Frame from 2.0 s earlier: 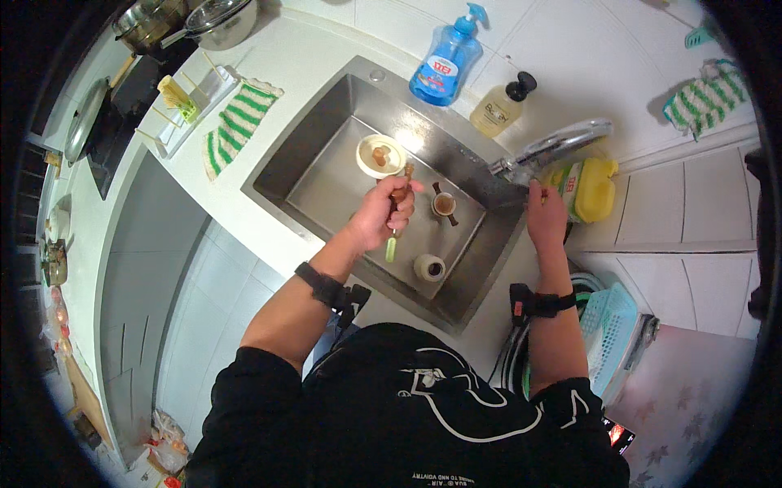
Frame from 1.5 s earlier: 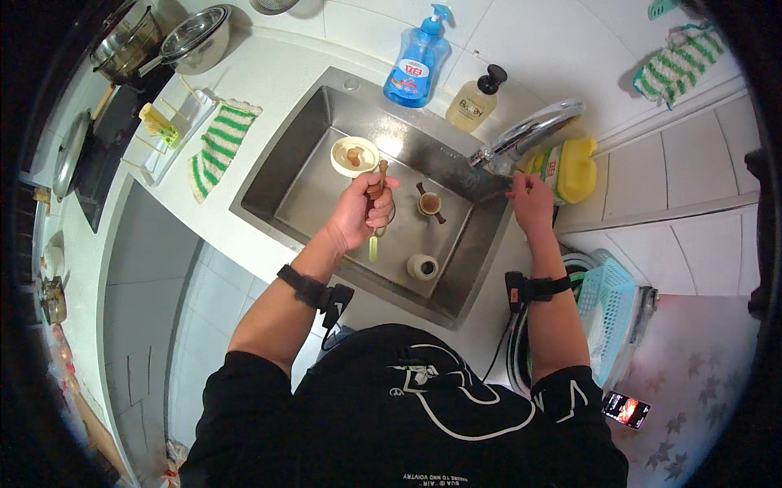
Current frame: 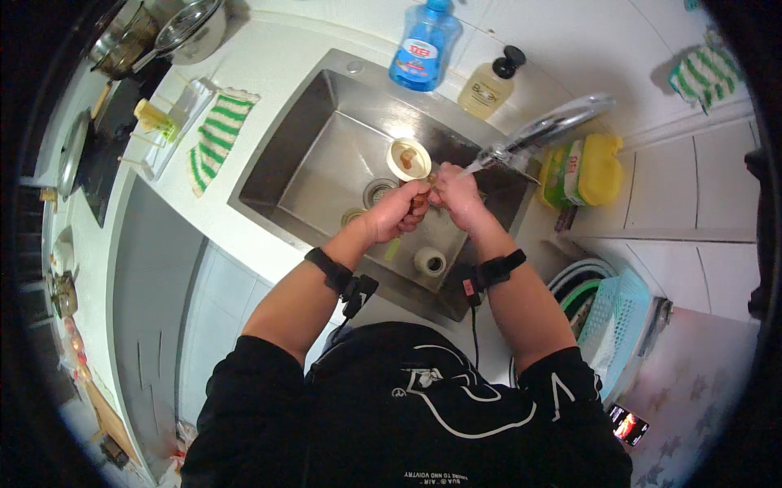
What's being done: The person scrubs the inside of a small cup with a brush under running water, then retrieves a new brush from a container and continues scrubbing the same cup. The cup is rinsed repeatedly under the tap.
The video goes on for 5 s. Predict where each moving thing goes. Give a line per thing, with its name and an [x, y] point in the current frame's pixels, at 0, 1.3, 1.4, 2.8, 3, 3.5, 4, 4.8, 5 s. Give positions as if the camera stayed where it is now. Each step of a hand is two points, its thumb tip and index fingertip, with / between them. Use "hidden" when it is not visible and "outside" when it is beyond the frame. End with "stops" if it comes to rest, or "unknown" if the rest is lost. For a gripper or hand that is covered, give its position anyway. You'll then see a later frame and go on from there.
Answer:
cream cup lid with brown handles: [409, 160] [451, 168] [452, 164] [441, 174] [433, 178] [436, 193] [439, 192] [437, 186] [434, 185]
thin brush with light green handle: [392, 249] [431, 228] [435, 227] hidden hidden [487, 219] [462, 205] [444, 192] [450, 196]
left hand: [425, 187]/[434, 202] [453, 166]/[448, 164] [448, 162]/[445, 162] [428, 171]/[428, 160] [419, 178]/[420, 164] [431, 189]/[429, 181] [433, 189]/[428, 177] [427, 183]/[425, 175] [427, 183]/[423, 172]
right hand: [442, 158]/[442, 178] [467, 175]/[456, 179] [467, 178]/[450, 186] [485, 232]/[485, 234] [478, 224]/[479, 225] [483, 218]/[485, 217] [460, 206]/[463, 204] [442, 191]/[444, 199] [444, 196]/[442, 204]

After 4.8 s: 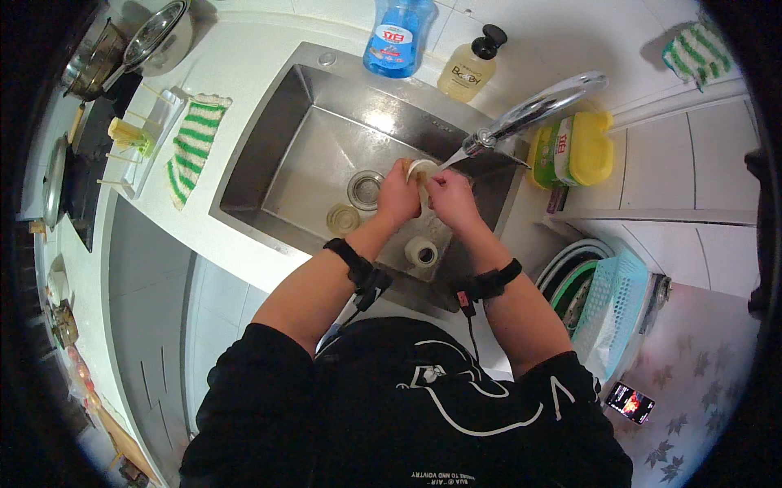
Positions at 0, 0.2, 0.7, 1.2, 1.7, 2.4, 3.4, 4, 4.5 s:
thin brush with light green handle: [430, 181] [436, 184] [441, 183] [436, 183] [450, 192] [441, 176] [459, 172] [463, 159] [462, 157]
right hand: [428, 181]/[430, 188] [430, 185]/[429, 193] [435, 188]/[438, 193] [434, 187]/[436, 186] [440, 191]/[442, 193] [443, 181]/[446, 180] [451, 172]/[455, 172] [452, 159]/[452, 167] [450, 159]/[448, 159]

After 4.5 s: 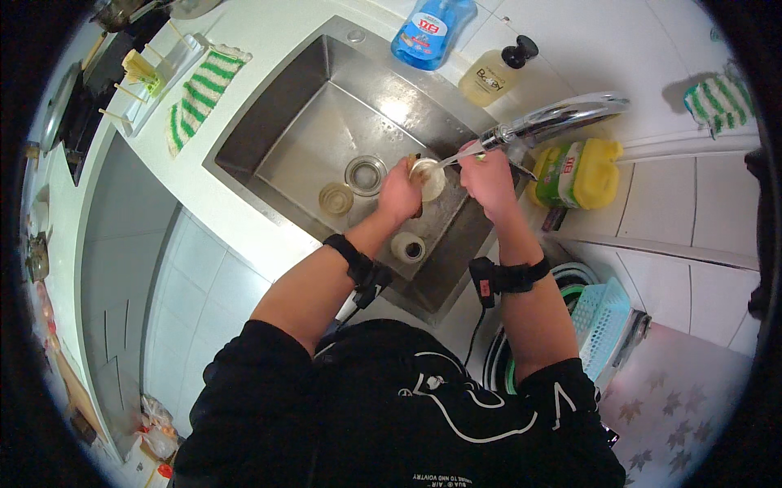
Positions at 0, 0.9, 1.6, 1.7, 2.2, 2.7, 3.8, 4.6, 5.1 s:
cream cup lid with brown handles: [426, 179] [399, 169] [376, 153] [376, 153] [376, 159] [376, 163] [397, 165] [431, 178] [454, 191]
thin brush with light green handle: [470, 157] [429, 182] [445, 205] [443, 201] [423, 192] [426, 179] [439, 183] [458, 180] [471, 187]
left hand: [419, 173]/[417, 164] [388, 167]/[383, 153] [363, 152]/[366, 144] [363, 153]/[366, 146] [361, 158]/[361, 149] [361, 163]/[355, 148] [389, 165]/[390, 155] [426, 171]/[412, 164] [449, 182]/[447, 173]
right hand: [458, 156]/[456, 157] [429, 181]/[423, 186] [425, 142]/[417, 149] [425, 138]/[419, 148] [433, 130]/[421, 134] [425, 132]/[416, 134] [430, 163]/[421, 162] [448, 180]/[448, 181] [462, 187]/[462, 182]

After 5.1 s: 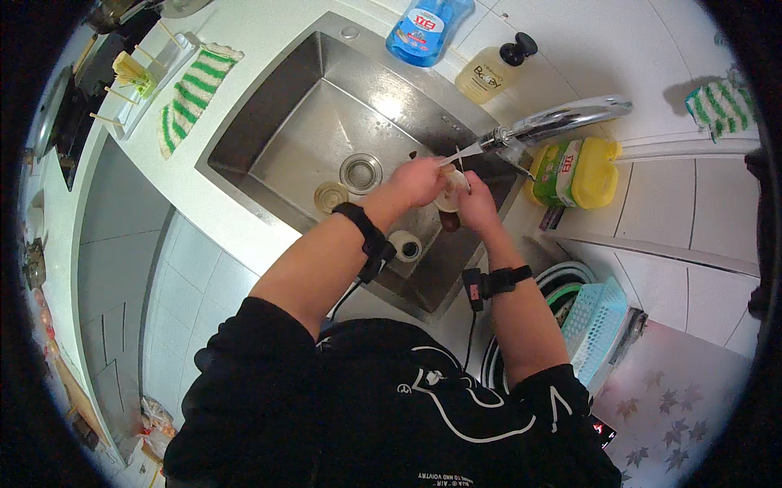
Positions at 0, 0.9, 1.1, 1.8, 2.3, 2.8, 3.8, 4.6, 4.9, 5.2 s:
cream cup lid with brown handles: [451, 189] [422, 169] [413, 168] [423, 172] [417, 169] [423, 171] [422, 172] [427, 171] [422, 171] [412, 169]
thin brush with light green handle: [468, 185] [457, 174] [454, 171] [462, 195] [438, 190] [440, 183] [450, 181] [457, 171] [461, 172] [454, 172]
left hand: [445, 180]/[443, 171] [412, 174]/[416, 164] [405, 167]/[407, 165] [412, 179]/[419, 164] [409, 173]/[414, 160] [410, 169]/[413, 159] [406, 171]/[409, 159] [414, 167]/[413, 156] [412, 164]/[414, 161] [399, 165]/[398, 157]
right hand: [459, 185]/[458, 179] [434, 174]/[429, 174] [451, 172]/[456, 166] [458, 194]/[461, 191] [436, 191]/[439, 190] [439, 185]/[440, 184] [449, 182]/[449, 184] [455, 174]/[453, 173] [448, 169]/[448, 169] [452, 167]/[448, 169]

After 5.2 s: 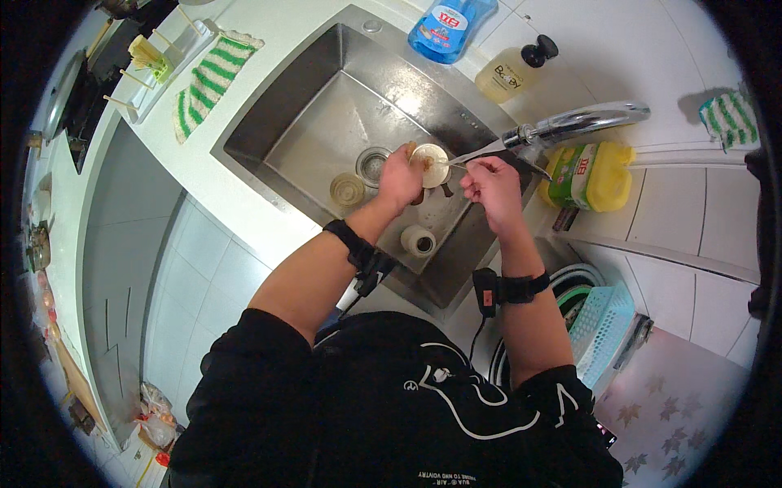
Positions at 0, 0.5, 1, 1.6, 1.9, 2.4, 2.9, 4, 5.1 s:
thin brush with light green handle: [472, 168] [480, 158] [495, 157] [481, 156] [476, 155] [471, 157] [470, 160] [475, 170] [467, 172]
left hand: [417, 159]/[416, 152] [425, 163]/[422, 157] [426, 166]/[426, 161] [430, 167]/[427, 161] [424, 167]/[424, 160] [431, 166]/[429, 160] [429, 164]/[428, 158] [427, 157]/[425, 150] [422, 164]/[435, 173]
right hand: [470, 163]/[466, 166] [472, 161]/[468, 163] [488, 163]/[484, 161] [476, 160]/[476, 153] [466, 162]/[470, 148] [457, 161]/[460, 155] [460, 169]/[460, 163] [463, 169]/[461, 168] [459, 168]/[453, 171]

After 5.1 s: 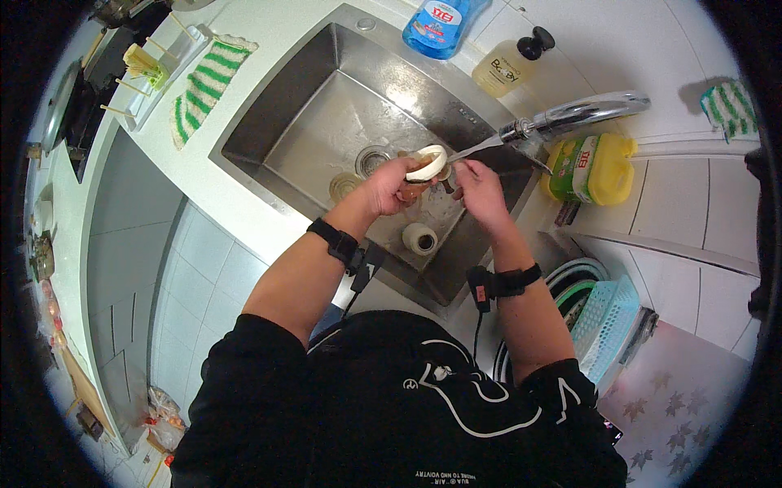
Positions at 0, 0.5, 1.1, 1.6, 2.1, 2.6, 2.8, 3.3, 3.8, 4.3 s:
thin brush with light green handle: [467, 168] [465, 175] [464, 164] [497, 177] [495, 175] [486, 170] [476, 168] [469, 166] [474, 164] [494, 163]
left hand: [421, 161]/[434, 170] [410, 153]/[411, 161] [425, 153]/[420, 157] [425, 158]/[418, 155] [425, 160]/[420, 154] [428, 160]/[425, 159] [423, 158]/[418, 153] [422, 159]/[414, 150] stops
right hand: [459, 165]/[453, 168] [448, 172]/[449, 174] [446, 160]/[448, 157] [481, 172]/[484, 176] [480, 170]/[482, 173] [471, 167]/[475, 169] [465, 164]/[465, 166] [452, 167]/[453, 173] [463, 163]/[462, 168] [473, 163]/[474, 165]

